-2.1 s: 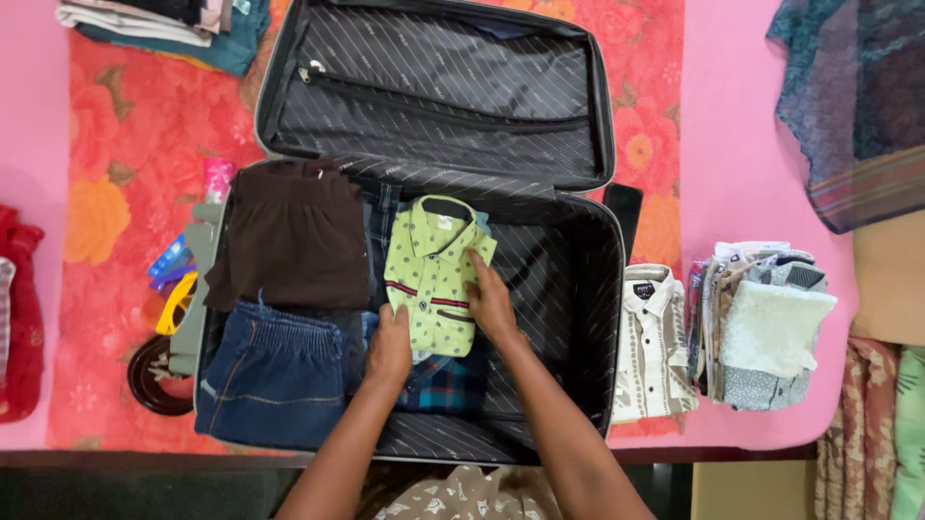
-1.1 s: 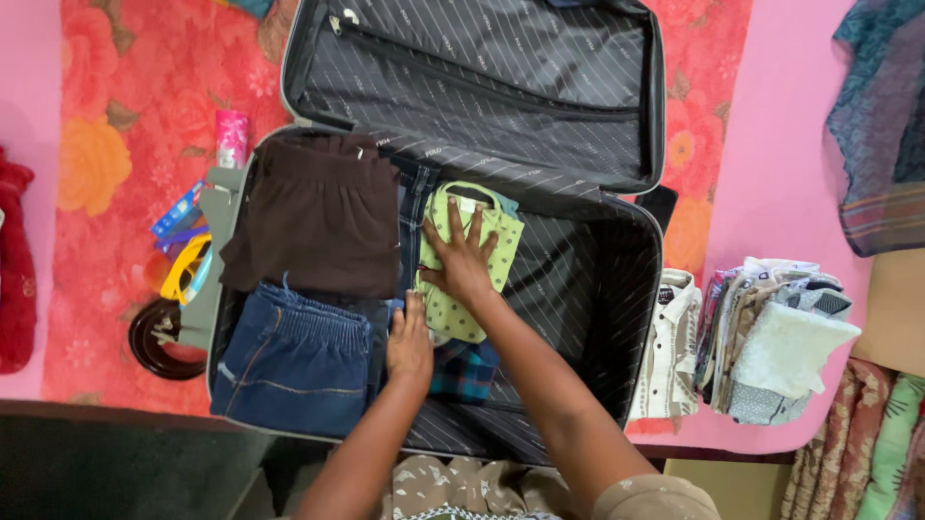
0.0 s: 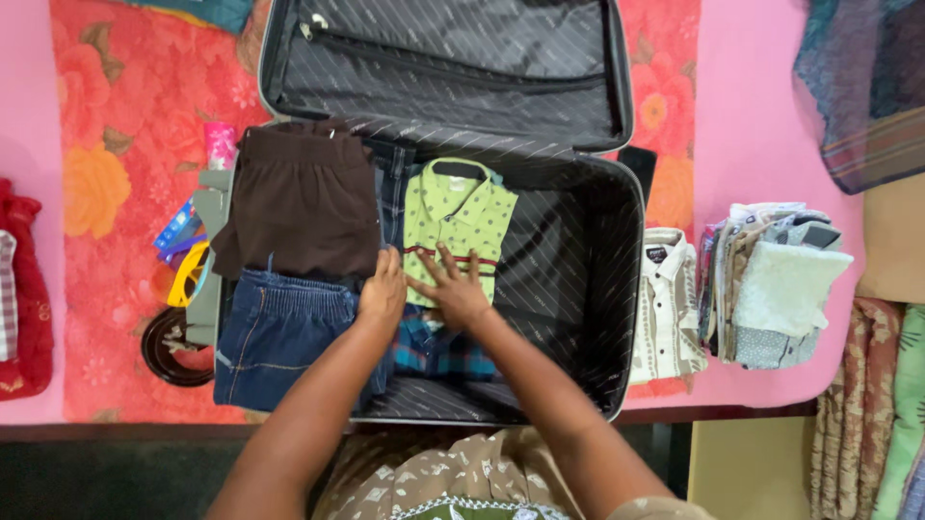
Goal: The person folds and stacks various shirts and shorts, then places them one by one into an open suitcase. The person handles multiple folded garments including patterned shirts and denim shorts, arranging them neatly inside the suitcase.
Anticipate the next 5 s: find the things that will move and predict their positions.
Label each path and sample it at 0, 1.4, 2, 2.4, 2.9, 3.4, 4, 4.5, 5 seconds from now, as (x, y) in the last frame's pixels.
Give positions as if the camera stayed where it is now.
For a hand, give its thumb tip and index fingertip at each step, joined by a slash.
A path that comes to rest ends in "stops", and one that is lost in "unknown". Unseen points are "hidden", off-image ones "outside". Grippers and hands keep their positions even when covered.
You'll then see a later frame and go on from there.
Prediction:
lime green dotted shirt: (457, 238) (477, 248) (476, 256) (467, 257) stops
white shirt with olive stripes: (666, 305) (666, 305) (666, 305) (666, 305) (647, 313) (641, 308) (657, 321) (670, 372) (755, 354)
left hand: (401, 289)/(399, 266) (465, 238)/(458, 194) (500, 306)/(481, 273) (692, 369)/(686, 343) (635, 371)/(600, 334) (620, 367)/(597, 342) (647, 382)/(641, 374) (662, 441)/(626, 372) (686, 429)/(669, 352)
right hand: (430, 319)/(409, 277) (467, 232)/(468, 194) (584, 268)/(586, 241) (669, 347)/(669, 336) (661, 374)/(676, 347) (658, 369)/(680, 352) (686, 366)/(672, 355) (683, 350)/(663, 335) (780, 335)/(797, 272)

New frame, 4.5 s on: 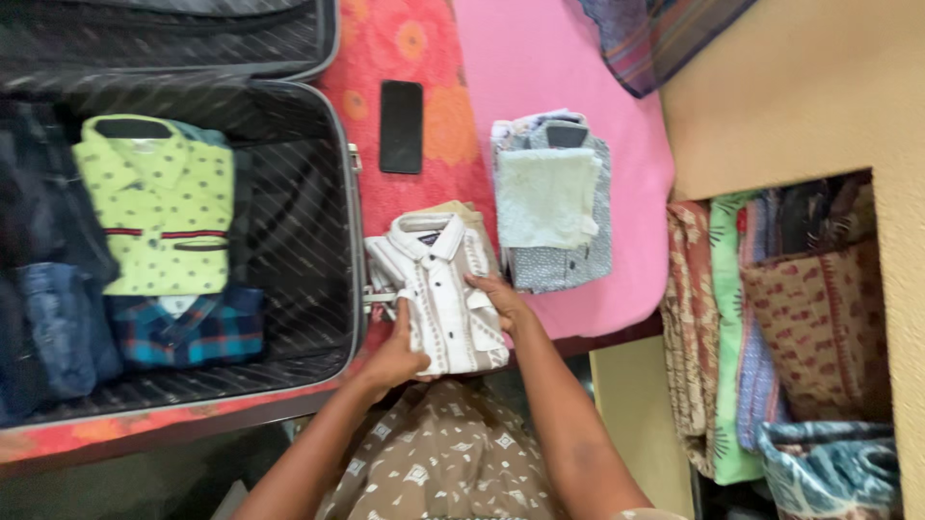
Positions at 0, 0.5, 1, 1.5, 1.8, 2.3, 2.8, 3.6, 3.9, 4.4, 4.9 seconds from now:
white shirt with olive stripes: (441, 295) (369, 227) (136, 180) (188, 205) (161, 196) (220, 206) (204, 213) (226, 216) (240, 218) (214, 209) (226, 211)
left hand: (426, 363)/(399, 304) (346, 322)/(327, 247) (101, 260)/(91, 201) (160, 283)/(163, 274) (187, 184)/(176, 151) (222, 193)/(210, 160) (200, 278)/(182, 241) (232, 316)/(203, 276) (243, 316)/(226, 299) (245, 269)/(218, 200) (252, 268)/(227, 205)
right hand: (469, 274)/(462, 266) (408, 200)/(415, 133) (185, 188)/(204, 145) (238, 209)/(251, 174) (234, 169)/(274, 140) (202, 189)/(210, 155) (188, 210)/(198, 161) (170, 255)/(153, 187) (197, 235)/(191, 215) (213, 209)/(225, 139) (225, 210)/(236, 149)

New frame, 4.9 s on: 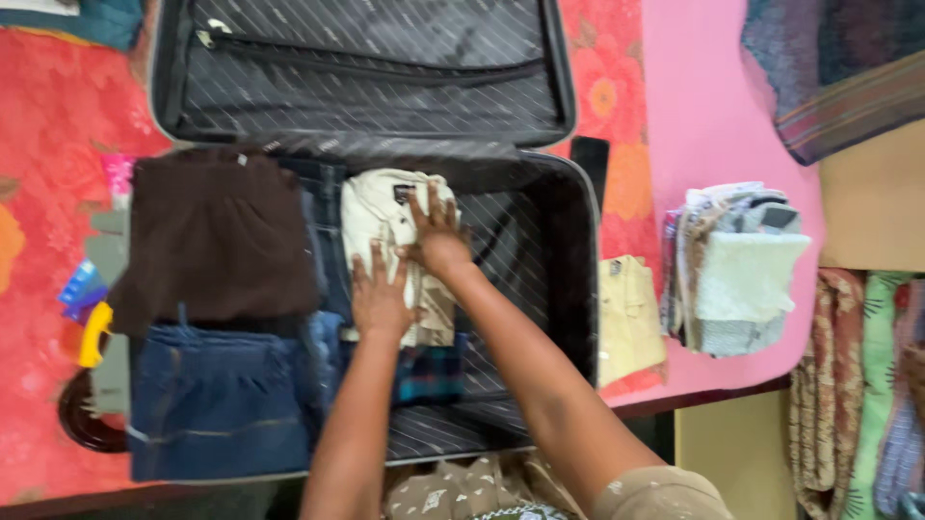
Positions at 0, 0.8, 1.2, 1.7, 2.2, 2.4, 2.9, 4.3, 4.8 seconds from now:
white shirt with olive stripes: (402, 257) (361, 242) stops
plain beige shirt: (629, 319) (586, 323) (581, 324) (654, 389) (451, 340) (367, 338) (372, 404) (360, 376) (358, 369)
left hand: (423, 316)/(401, 250) (573, 379)/(547, 355) (574, 370)/(550, 336) (642, 433)/(654, 394) (400, 381)/(389, 345) (331, 380)/(306, 343) (343, 421)/(336, 385) (363, 390)/(354, 360) (357, 385)/(330, 367)
right hand: (399, 256)/(412, 193) (598, 373)/(604, 356) (604, 374)/(613, 360) (700, 370)/(661, 364) (500, 359)/(525, 279) (423, 372)/(445, 291) (407, 427)/(394, 399) (390, 385)/(399, 353) (388, 390)/(351, 384)

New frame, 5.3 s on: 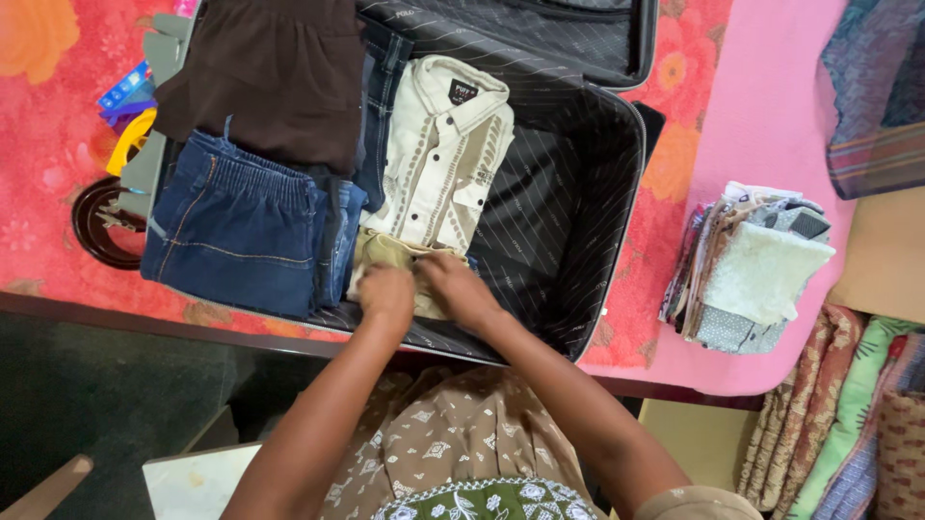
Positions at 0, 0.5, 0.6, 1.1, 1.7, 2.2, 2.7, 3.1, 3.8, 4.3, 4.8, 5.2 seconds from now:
plain beige shirt: (403, 273) (437, 282) (454, 299) (438, 276) stops
small pale folded cloth: (766, 274) (766, 274) (766, 274) (761, 299) (736, 305) (670, 272) (622, 299) (626, 313) stops
gray-blue dotted shirt: (739, 331) (739, 331) (739, 331) (739, 331) (739, 331) (739, 331) (739, 331) (746, 295) (776, 356) (791, 363) (856, 315) (761, 360)
left hand: (396, 285)/(388, 275) (439, 293)/(451, 256) (465, 285)/(460, 268) (712, 317)/(706, 298) (746, 316)/(736, 292) (661, 276)/(647, 241) (646, 314)/(648, 274) (702, 343)/(689, 341) (779, 380)/(768, 347) (769, 348)/(770, 323) (836, 295)/(849, 314) (762, 278)/(777, 304)
right hand: (427, 289)/(410, 261) (468, 271)/(459, 252) (498, 291)/(495, 266) (776, 333)/(785, 322) (764, 336)/(780, 323) (692, 302)/(743, 270) (738, 335)/(733, 322) (739, 365)/(736, 359) (783, 354)/(756, 343) (830, 370)/(813, 351) (913, 321)/(921, 276) (729, 379)/(809, 266)

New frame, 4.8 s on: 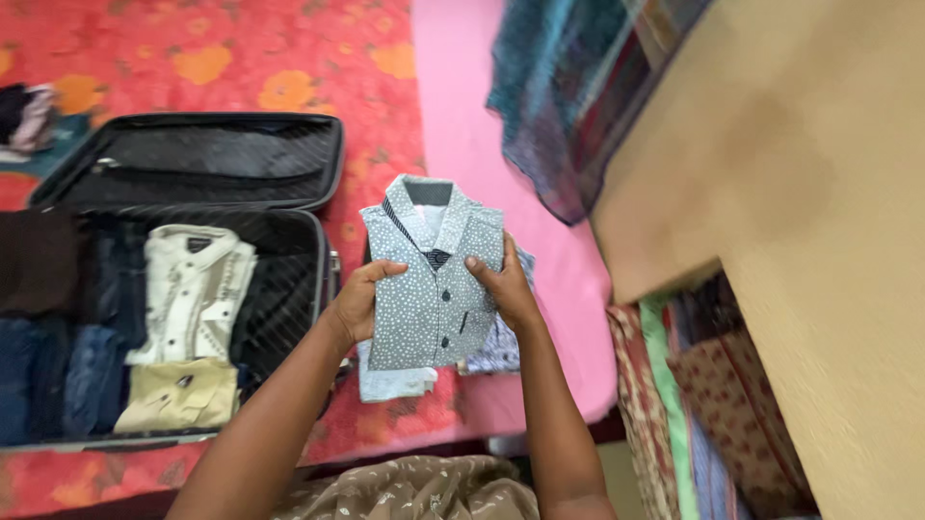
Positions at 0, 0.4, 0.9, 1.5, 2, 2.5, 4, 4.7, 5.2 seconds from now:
gray-blue dotted shirt: (432, 274) (179, 358) (84, 323) outside (25, 356) (135, 389) (198, 408) (221, 391) (221, 391)
blue floral shirt: (497, 344) (497, 344) (497, 344) (497, 344) (497, 344) (497, 344) (497, 344) (543, 297) (536, 287)
left hand: (401, 267)/(429, 276) (294, 276)/(326, 290) (198, 299)/(219, 311) (106, 344)/(153, 331) (112, 370)/(88, 343) (167, 387)/(170, 377) (269, 377)/(266, 371) (527, 342)/(511, 328) (528, 326)/(513, 336)
right hand: (466, 260)/(485, 230) (305, 359)/(293, 254) (247, 278)/(258, 234) (194, 315)/(210, 287) (194, 359)/(235, 312) (217, 403)/(237, 356) (298, 386)/(308, 365) (582, 351)/(582, 349) (588, 337)/(579, 339)

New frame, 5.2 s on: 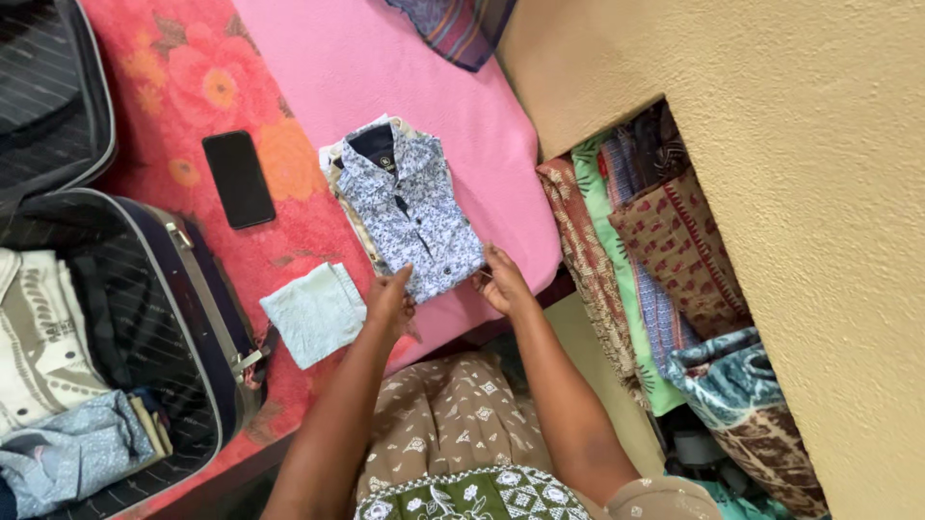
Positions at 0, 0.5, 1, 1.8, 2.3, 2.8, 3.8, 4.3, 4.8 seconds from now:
blue floral shirt: (408, 212) (373, 253) (179, 326) (39, 364) (67, 370) (18, 368) (43, 367) (8, 371) (8, 371)
left hand: (410, 264)/(399, 278) (342, 296)/(338, 296) (53, 460)/(106, 407) (36, 432)/(25, 427) (29, 450)/(26, 445) (29, 449)/(30, 429) (99, 398)/(66, 360) (86, 395)/(78, 381) (387, 334)/(382, 325)
right hand: (485, 248)/(479, 250) (434, 227)/(389, 240) (184, 292)/(170, 274) (36, 327)/(23, 308) (104, 326)/(104, 311) (50, 315)/(34, 281) (34, 365)/outside (72, 369)/(34, 339) (446, 297)/(455, 276)

